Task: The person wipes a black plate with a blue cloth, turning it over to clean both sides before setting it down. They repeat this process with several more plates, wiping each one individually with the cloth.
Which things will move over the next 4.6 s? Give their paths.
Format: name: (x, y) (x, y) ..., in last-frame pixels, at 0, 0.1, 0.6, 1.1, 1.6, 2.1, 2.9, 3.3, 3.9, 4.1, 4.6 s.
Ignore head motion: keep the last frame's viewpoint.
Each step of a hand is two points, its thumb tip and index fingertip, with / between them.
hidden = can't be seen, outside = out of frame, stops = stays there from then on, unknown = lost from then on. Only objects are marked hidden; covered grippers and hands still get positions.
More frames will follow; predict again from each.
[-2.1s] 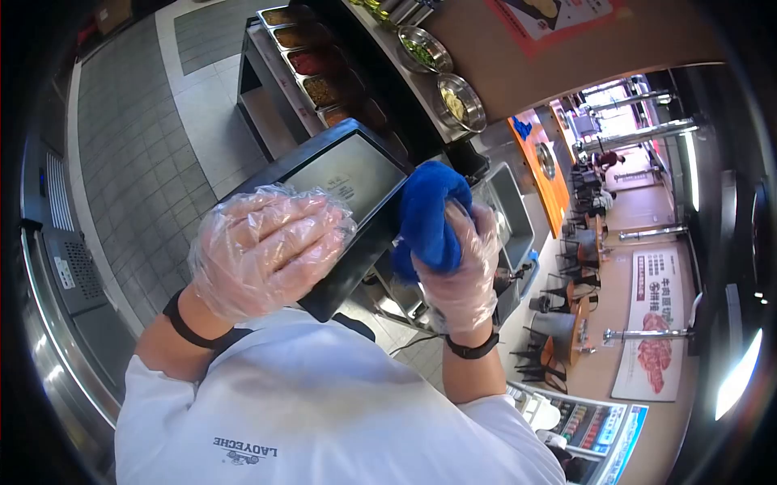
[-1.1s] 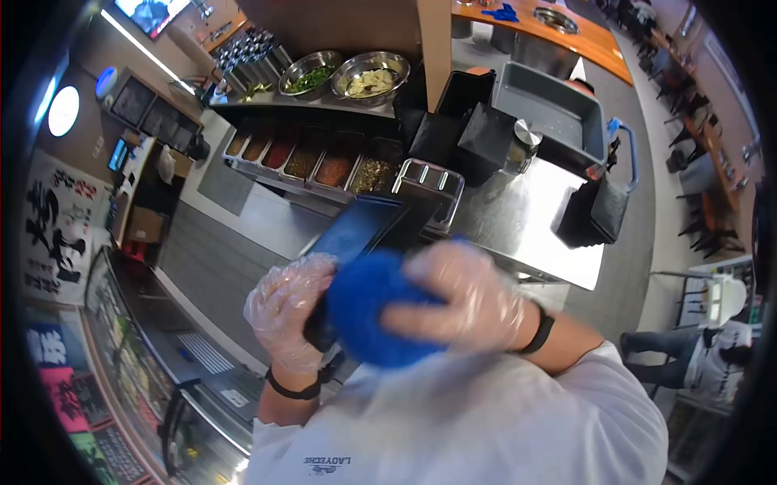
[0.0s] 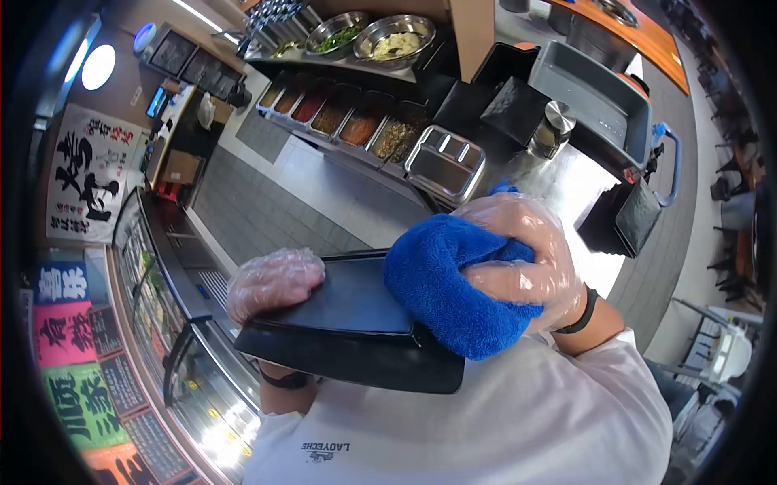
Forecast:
black rectangular plate: (352, 315) (342, 309) (257, 319) (250, 291) (297, 312) (379, 379) (454, 389) (474, 379) (461, 373) (478, 339) (492, 332)
blue cloth: (455, 285) (435, 325) (331, 267) (286, 294) (353, 328) (466, 388) (515, 368) (519, 347) (520, 345) (535, 366) (565, 347)
left hand: (294, 331)/(302, 294) (293, 323)/(291, 293) (207, 330)/(220, 313) (243, 275)/(238, 262) (302, 306)/(298, 288) (398, 353)/(404, 339) (474, 356)/(467, 353) (477, 332)/(470, 318) (474, 327)/(468, 310) (498, 313)/(476, 315) (509, 317)/(496, 307)
right hand: (466, 325)/(455, 285) (448, 349)/(431, 335) (332, 292)/(323, 265) (289, 309)/(284, 281) (373, 350)/(335, 315) (491, 394)/(465, 380) (538, 369)/(528, 366) (540, 353)/(528, 347) (542, 351)/(534, 330) (552, 378)/(542, 364) (581, 382)/(562, 342)

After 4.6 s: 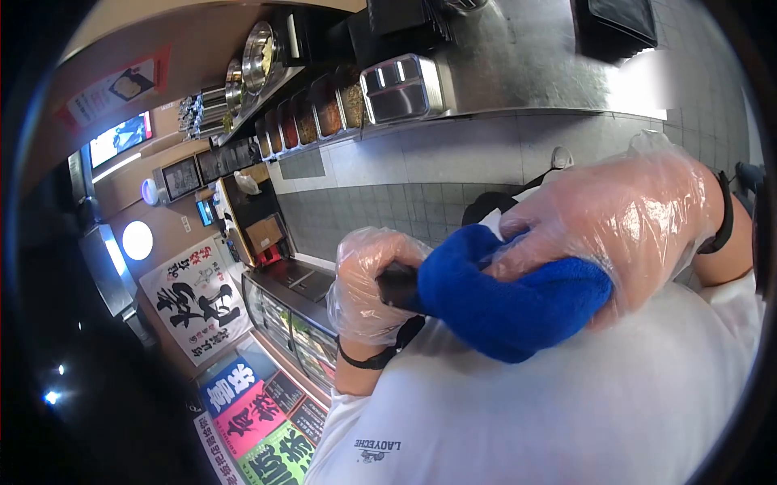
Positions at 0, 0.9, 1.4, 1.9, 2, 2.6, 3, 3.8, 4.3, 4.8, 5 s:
black rectangular plate: (419, 293) (383, 259) (337, 297) (334, 337) (324, 352) (301, 363) (316, 338) (299, 316) (291, 284) (302, 301) (305, 305)
blue cloth: (504, 297) (424, 260) (364, 307) (340, 348) (348, 357) (351, 336) (392, 352) (381, 286) (366, 298) (328, 318) (329, 330)
left hand: (440, 263)/(417, 259) (394, 218)/(385, 224) (336, 279)/(336, 276) (329, 323)/(329, 321) (310, 346)/(318, 338) (285, 342)/(295, 340) (295, 329)/(313, 322) (275, 309)/(323, 262) (246, 317)/(285, 222) (274, 314)/(311, 266) (284, 311)/(315, 282)
right hand: (566, 340)/(481, 297) (497, 296)/(432, 249) (404, 332)/(355, 305) (369, 359)/(325, 345) (377, 370)/(329, 354) (332, 341)/(339, 313) (401, 377)/(376, 341) (409, 294)/(373, 298) (404, 302)/(364, 302) (353, 321)/(317, 319) (348, 334)/(321, 332)

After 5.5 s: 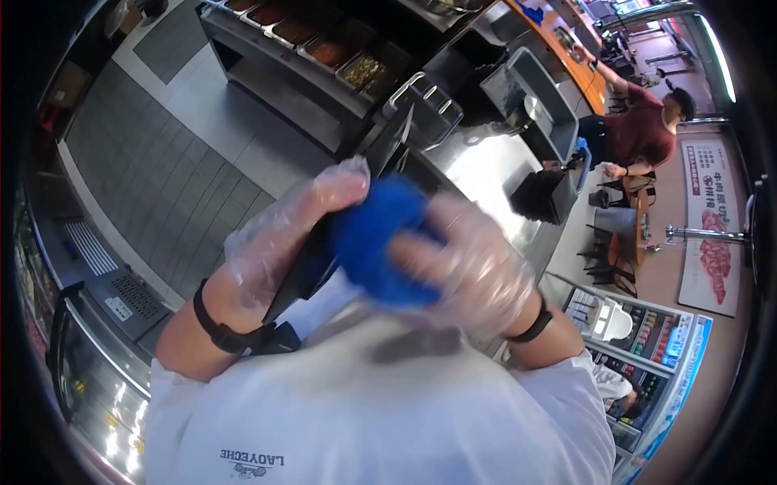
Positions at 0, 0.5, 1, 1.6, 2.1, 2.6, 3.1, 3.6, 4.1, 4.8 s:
black rectangular plate: (352, 218) (315, 249) (355, 260) (395, 244) (430, 264) (449, 262) (475, 265) (492, 251) (474, 195) (379, 146)
blue cloth: (386, 242) (364, 261) (422, 199) (458, 192) (466, 217) (496, 234) (508, 234) (524, 232) (518, 226) (451, 191)
left hand: (316, 204)/(368, 184) (307, 253)/(340, 194) (365, 290)/(369, 196) (373, 203)/(412, 220) (422, 236)/(422, 229) (437, 241)/(435, 229) (476, 249)/(471, 224) (476, 240)/(470, 215) (459, 161)/(454, 156) (367, 131)/(362, 125)
right hand: (404, 272)/(387, 241) (378, 291)/(361, 254) (404, 253)/(403, 207) (450, 233)/(461, 171) (471, 249)/(471, 202) (498, 270)/(501, 227) (512, 265)/(513, 230) (521, 266)/(529, 235) (510, 256)/(523, 217) (439, 230)/(455, 186)

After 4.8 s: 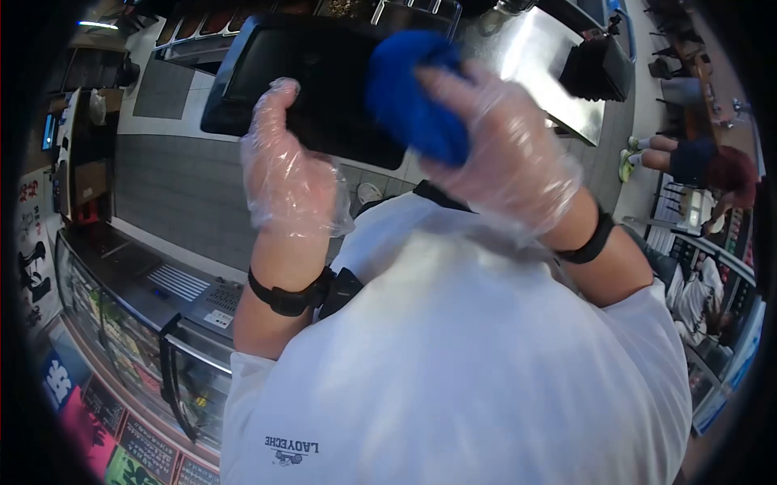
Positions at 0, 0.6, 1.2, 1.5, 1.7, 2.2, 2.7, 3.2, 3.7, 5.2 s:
black rectangular plate: (313, 87) (291, 116) (445, 95) (549, 114) (576, 148) (610, 142) (579, 121) (604, 151) (614, 146) hidden
blue cloth: (416, 95) (375, 140) (547, 157) (615, 150) (643, 157) (651, 129) (615, 168) (621, 140) (637, 149) (410, 51)
left hand: (283, 83)/(286, 77) (274, 117)/(280, 110) (402, 63)/(413, 59) (533, 73)/(529, 87) (559, 95)/(565, 117) (620, 120)/(591, 101) (576, 95)/(568, 99) (609, 114)/(592, 111) (606, 74)/(582, 84) (416, 40)/(430, 22)
right hand: (426, 150)/(416, 87) (389, 187)/(367, 133) (535, 194)/(553, 135) (590, 183)/(622, 131) (618, 197)/(658, 146) (634, 175)/(663, 127) (611, 194)/(624, 166) (613, 171)/(633, 139) (626, 167)/(642, 142) (431, 89)/(427, 37)

